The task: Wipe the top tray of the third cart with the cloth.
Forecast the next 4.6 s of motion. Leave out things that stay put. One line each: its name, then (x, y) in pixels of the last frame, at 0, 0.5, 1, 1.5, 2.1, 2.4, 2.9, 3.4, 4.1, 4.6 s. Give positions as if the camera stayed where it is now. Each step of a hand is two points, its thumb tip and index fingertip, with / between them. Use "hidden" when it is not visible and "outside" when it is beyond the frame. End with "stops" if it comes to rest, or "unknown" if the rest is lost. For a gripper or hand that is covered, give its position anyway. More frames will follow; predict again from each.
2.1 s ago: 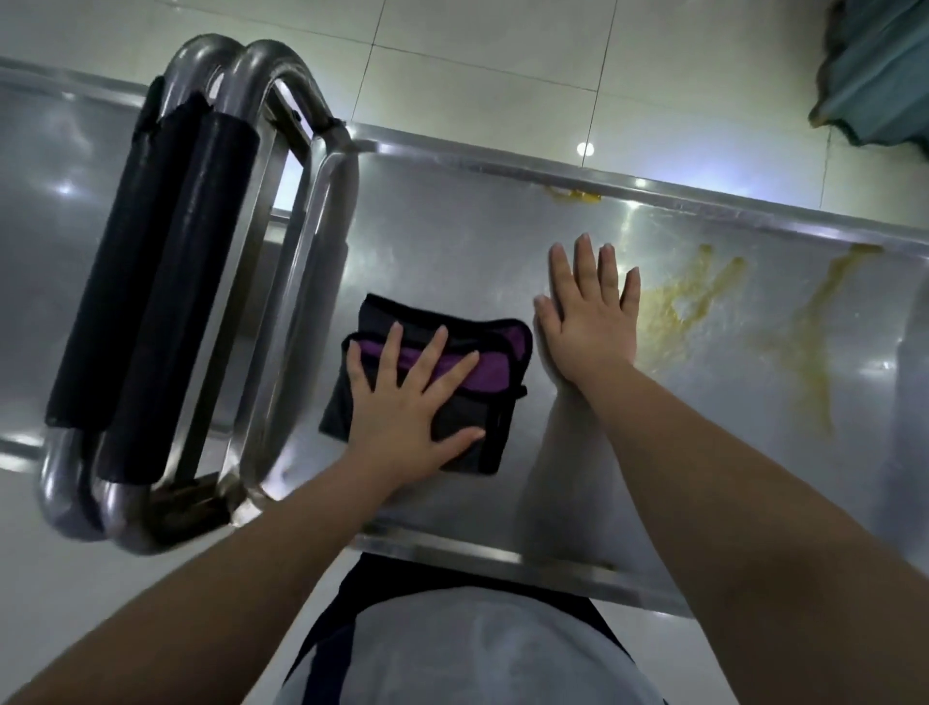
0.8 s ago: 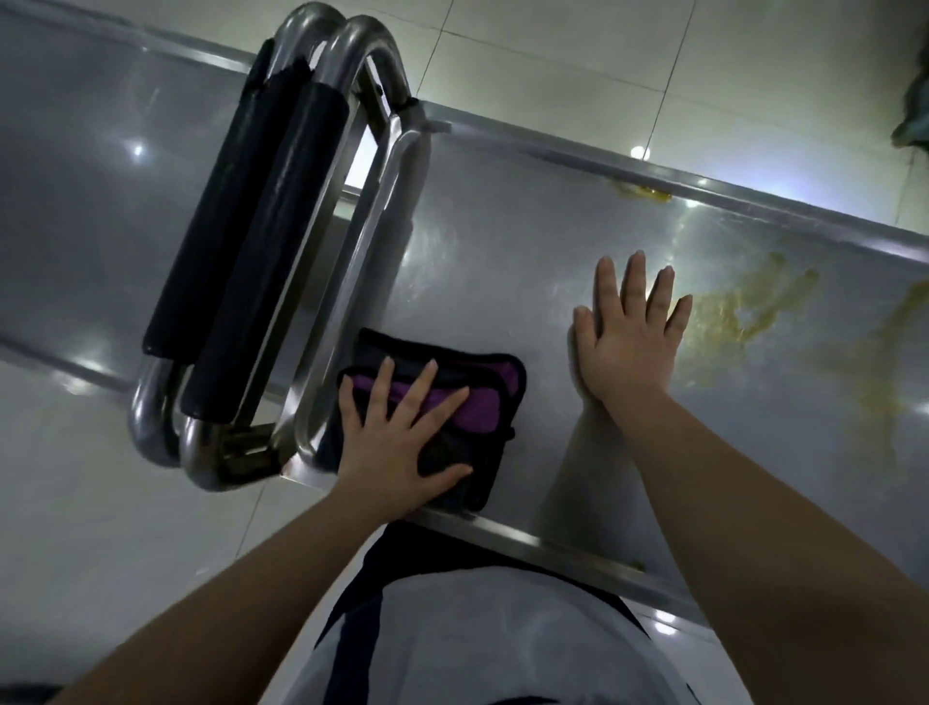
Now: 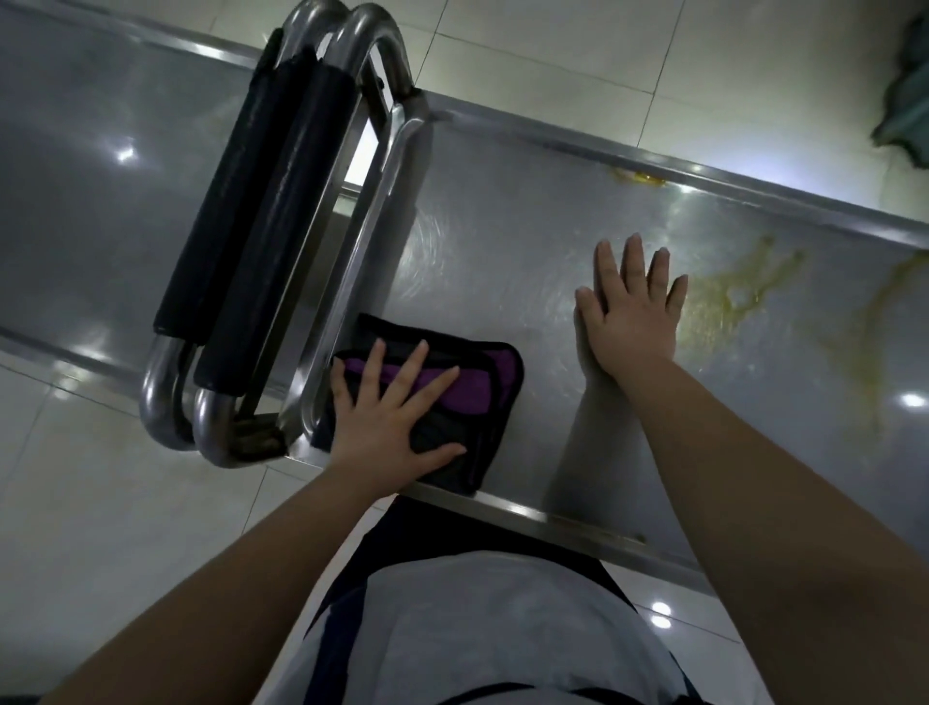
black and purple cloth: (418, 406) (530, 405) (527, 284) (508, 184) (571, 205) (694, 224) (679, 229) (650, 260) (760, 342) (609, 331)
left hand: (458, 444)/(448, 366) (581, 456)/(570, 372) (593, 316)/(573, 245) (578, 190)/(538, 133) (495, 178)/(500, 133) (505, 181)/(504, 139) (506, 183)/(504, 141) (506, 183)/(505, 142) (523, 210)/(523, 167) (529, 260)/(541, 217)
right hand: (588, 289)/(607, 246) (639, 297)/(656, 257) (636, 301)/(653, 257) (634, 300)/(654, 256) (525, 194)/(549, 146) (654, 215)/(680, 179) (625, 226)/(655, 184) (594, 259)/(623, 218) (704, 328)/(746, 295) (544, 339)/(574, 293)

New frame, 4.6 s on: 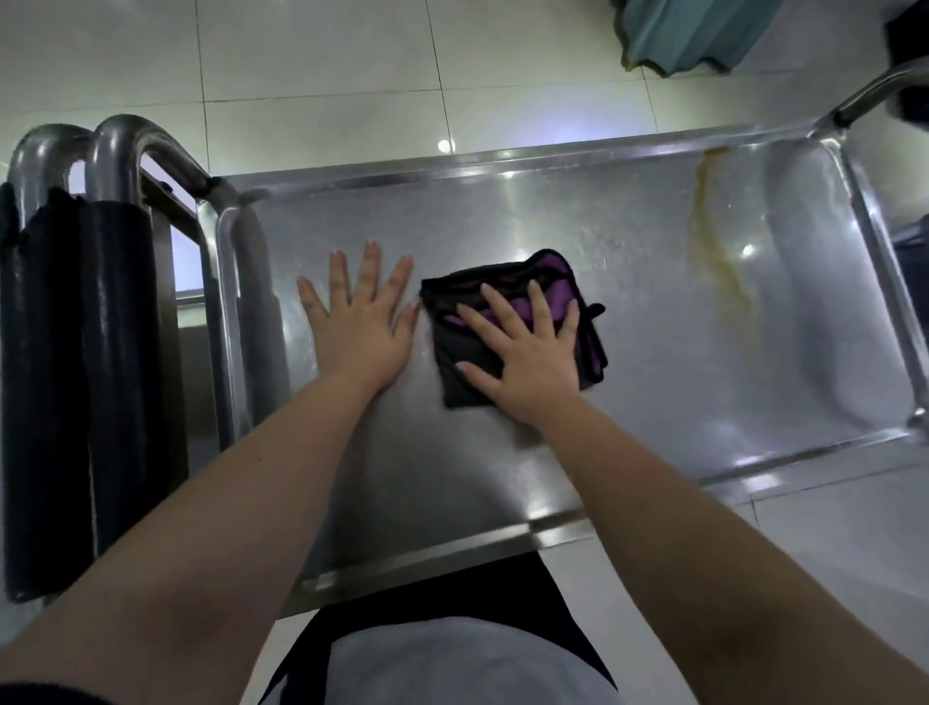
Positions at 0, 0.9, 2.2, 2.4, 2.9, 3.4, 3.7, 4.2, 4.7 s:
black and purple cloth: (512, 329) (631, 416) (504, 347) (524, 450) (567, 329) (620, 442) (601, 252) (681, 434) (649, 288)
left hand: (409, 299)/(400, 253) (406, 314)/(401, 271) (399, 316)/(391, 269) (400, 320)/(392, 273) (425, 319)/(402, 267) (506, 292)/(489, 245) (514, 291)/(488, 244) stops
right hand: (461, 365)/(465, 309) (561, 433)/(585, 373) (445, 391)/(449, 329) (464, 496)/(465, 429) (510, 359)/(519, 301) (563, 473)/(567, 409) (553, 270)/(558, 217) (628, 468)/(621, 406) (601, 317)/(600, 264)

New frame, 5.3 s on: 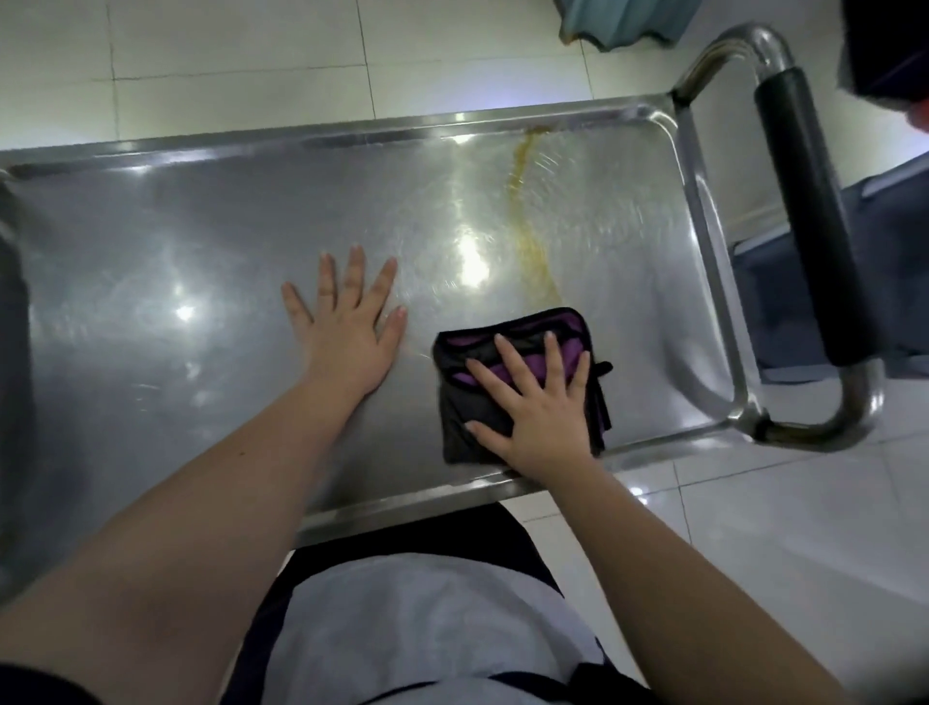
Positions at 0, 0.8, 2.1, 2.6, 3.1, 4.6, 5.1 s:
black and purple cloth: (521, 387) (673, 372) (612, 290) (632, 230) (638, 197) (591, 153) (514, 321)
left hand: (396, 304)/(384, 260) (412, 306)/(397, 259) (426, 266)/(423, 223) (422, 263)/(406, 218) (424, 264)/(402, 217) (402, 253)/(385, 206) (399, 258)/(379, 208)
right hand: (473, 418)/(480, 356) (622, 377)/(643, 327) (547, 286)/(577, 241) (575, 229)/(599, 189) (586, 197)/(607, 162) (530, 156)/(552, 118) (460, 364)/(463, 307)

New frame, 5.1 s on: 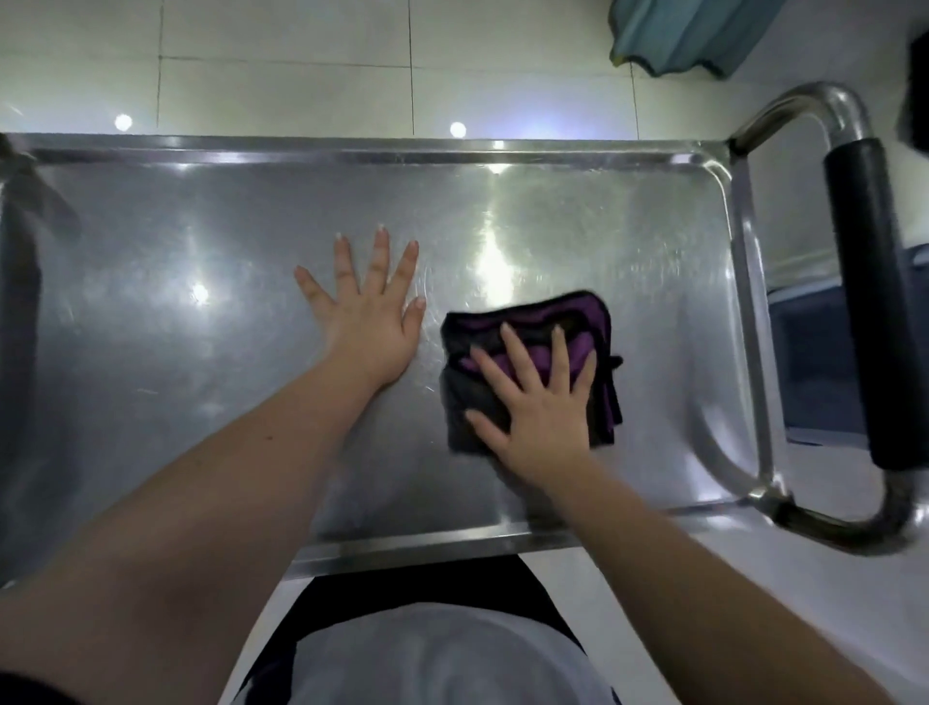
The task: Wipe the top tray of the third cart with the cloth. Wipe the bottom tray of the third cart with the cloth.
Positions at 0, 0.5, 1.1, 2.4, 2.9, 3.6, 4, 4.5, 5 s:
black and purple cloth: (530, 372) (575, 217) (625, 455) (626, 440) (516, 448) (517, 430) (515, 508) outside (473, 669)
left hand: (417, 292)/(403, 238) (422, 291)/(413, 243) (494, 295)/(480, 244) (495, 290)/(481, 239) (488, 298)/(476, 250) (480, 520)/(482, 476) (435, 529)/(469, 488) outside (426, 684)/(430, 660)
right hand: (467, 411)/(479, 350) (512, 219)/(537, 172) (565, 475)/(578, 413) (574, 463)/(584, 399) (455, 484)/(456, 412) (575, 446)/(563, 446) (553, 517)/(551, 480) outside (519, 667)/(515, 647)

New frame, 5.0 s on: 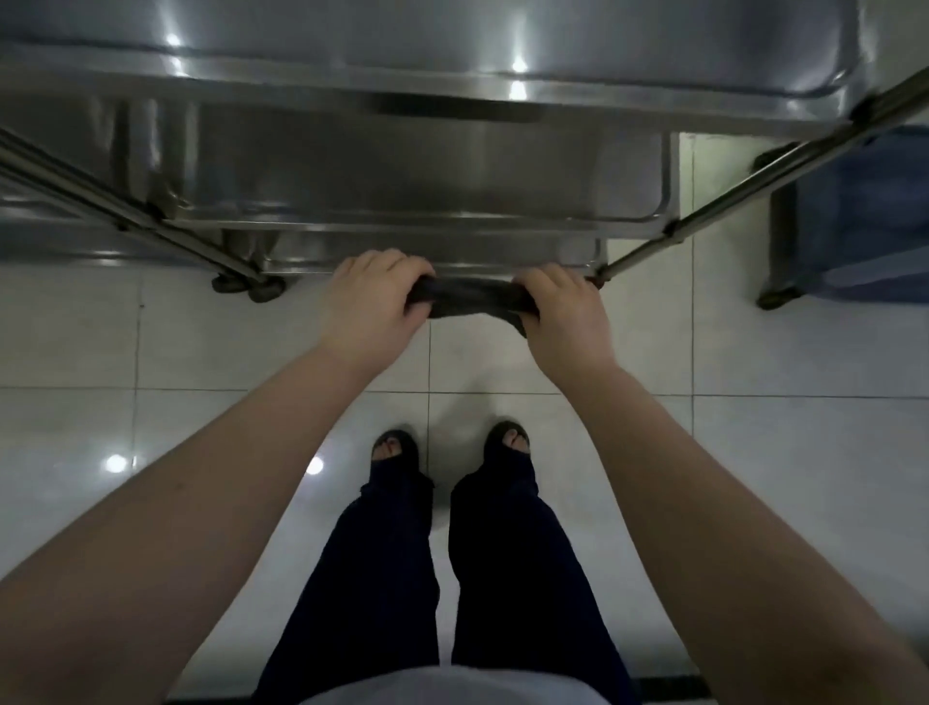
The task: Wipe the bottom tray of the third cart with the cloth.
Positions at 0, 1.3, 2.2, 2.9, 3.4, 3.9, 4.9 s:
black and purple cloth: (472, 299) (635, 187) (553, 184) (530, 195) (536, 58) (518, 64) (555, 150)
left hand: (418, 302)/(423, 277) (494, 125)/(487, 87) (465, 93)/(464, 60) stops
right hand: (525, 307)/(520, 286) (601, 177)/(628, 149) (509, 180)/(529, 136) (491, 204)/(502, 161) (496, 63)/(512, 26) (474, 70)/(485, 32) (510, 151)/(531, 115)

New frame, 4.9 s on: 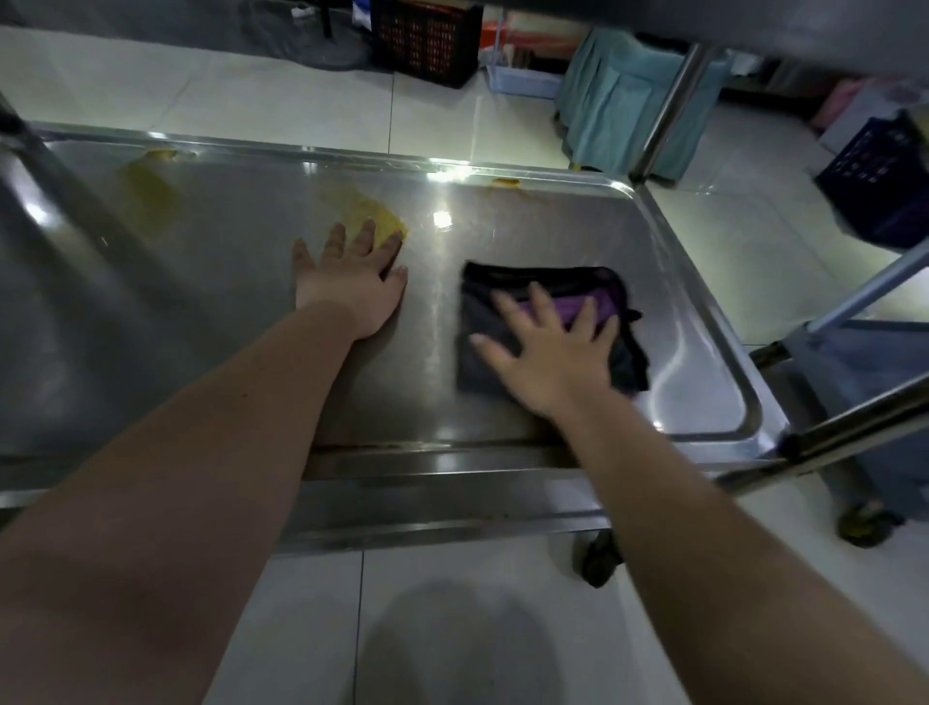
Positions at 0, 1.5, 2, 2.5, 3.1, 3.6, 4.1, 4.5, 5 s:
black and purple cloth: (549, 330) (636, 374) (512, 375) (397, 368) (387, 310) (377, 222) (489, 231) (509, 251) (525, 331)
left hand: (401, 264)/(394, 227) (278, 292)/(280, 254) (272, 295)/(276, 255) (268, 299)/(271, 255) (273, 286)/(273, 242) (274, 285)/(274, 242) (279, 287)/(277, 243) stops
right hand: (477, 333)/(502, 288) (569, 367)/(593, 321) (443, 385)/(476, 326) (294, 375)/(336, 311) (297, 321)/(332, 272) (295, 217)/(333, 192) (413, 223)/(452, 200) (446, 252)/(476, 226) (466, 337)/(493, 295)

